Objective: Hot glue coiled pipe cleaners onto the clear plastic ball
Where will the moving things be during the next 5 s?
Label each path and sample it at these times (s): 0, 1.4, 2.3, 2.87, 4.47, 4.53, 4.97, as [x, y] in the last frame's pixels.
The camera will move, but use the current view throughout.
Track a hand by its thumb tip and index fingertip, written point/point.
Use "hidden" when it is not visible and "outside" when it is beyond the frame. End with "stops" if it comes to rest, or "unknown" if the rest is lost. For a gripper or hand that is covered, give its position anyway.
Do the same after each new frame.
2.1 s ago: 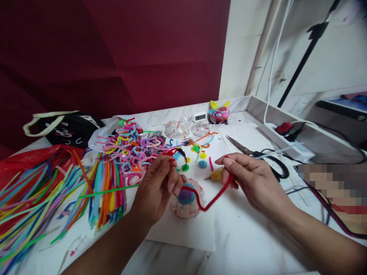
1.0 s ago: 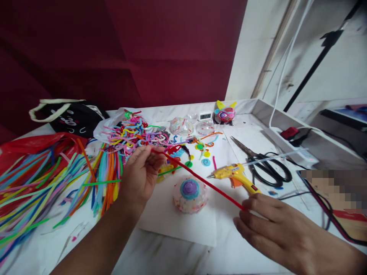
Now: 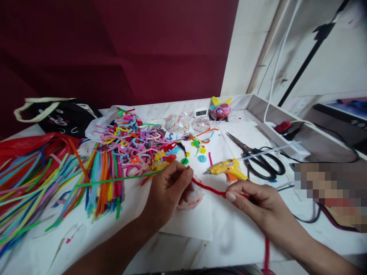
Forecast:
red pipe cleaner: [247, 196] [248, 210] [211, 182] [207, 193] hidden hidden hidden
left hand: [194, 171]/[188, 184] [203, 172]/[199, 176] [203, 182]/[203, 180] [197, 189]/[199, 195] unknown
right hand: [225, 194]/[229, 206] [209, 174]/[209, 180] [213, 181]/[213, 190] [213, 190]/[211, 195] unknown

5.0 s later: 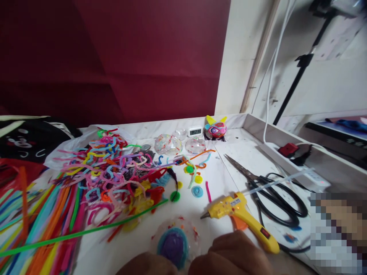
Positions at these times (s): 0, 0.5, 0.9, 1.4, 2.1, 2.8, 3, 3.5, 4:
red pipe cleaner: hidden [191, 268] outside outside outside outside outside outside outside
clear plastic ball with purple and blue coil: [174, 244] [174, 244] [182, 246] [188, 241] [190, 238] [191, 235] stops

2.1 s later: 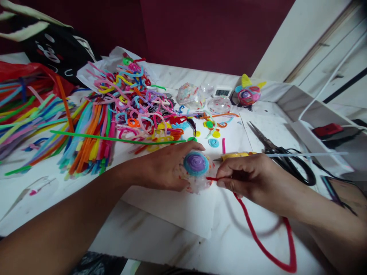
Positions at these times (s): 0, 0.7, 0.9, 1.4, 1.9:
red pipe cleaner: [270, 255] [256, 256] [254, 258] [252, 255] [252, 255]
yellow hot glue gun: [241, 155] [241, 155] [241, 155] [241, 155] [246, 162]
left hand: [190, 186]/[203, 154] [197, 187]/[203, 153] stops
right hand: [219, 182]/[219, 189] [216, 193]/[209, 199] [214, 191]/[206, 196] [246, 164]/[245, 167] [254, 178]/[262, 177]

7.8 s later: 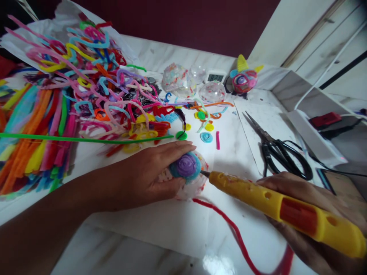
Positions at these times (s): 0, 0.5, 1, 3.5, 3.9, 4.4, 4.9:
yellow hot glue gun: hidden [283, 205] hidden [284, 209] [282, 203] [276, 192] [264, 183]

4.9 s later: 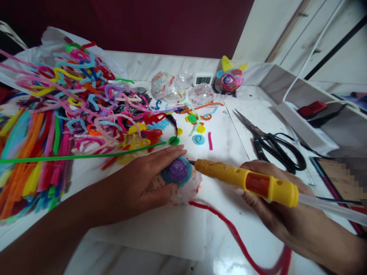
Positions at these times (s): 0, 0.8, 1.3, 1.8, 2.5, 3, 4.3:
red pipe cleaner: [248, 256] [248, 256] [248, 256] [248, 256] [248, 256] [246, 243] [203, 182]
yellow hot glue gun: [249, 181] [258, 191] hidden hidden [231, 163] stops
left hand: [176, 185]/[184, 151] [175, 186]/[184, 152] [174, 187]/[184, 152] [176, 186]/[184, 151] [179, 188]/[187, 153] [176, 186]/[187, 165] [184, 190]/[188, 153]
right hand: [248, 191]/[240, 179] [256, 198]/[248, 188] unknown

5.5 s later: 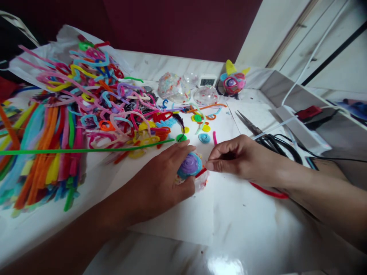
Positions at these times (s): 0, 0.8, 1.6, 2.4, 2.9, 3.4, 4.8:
red pipe cleaner: [270, 192] [260, 141] [201, 166] [195, 178] [194, 179] [193, 179] [232, 241]
clear plastic ball with purple and blue coil: [192, 170] [192, 170] [186, 175] [185, 177] [187, 177] [186, 178] [182, 177]
left hand: [195, 177]/[198, 151] [194, 178]/[199, 155] [181, 185]/[188, 160] [180, 185]/[192, 163] [179, 184]/[192, 169] [179, 184]/[192, 171] [173, 185]/[191, 166]
right hand: [204, 170]/[209, 174] [204, 160]/[205, 166] [205, 170]/[202, 172] [205, 172]/[199, 170] [204, 172]/[199, 171] [204, 174]/[198, 174] [203, 185]/[190, 185]

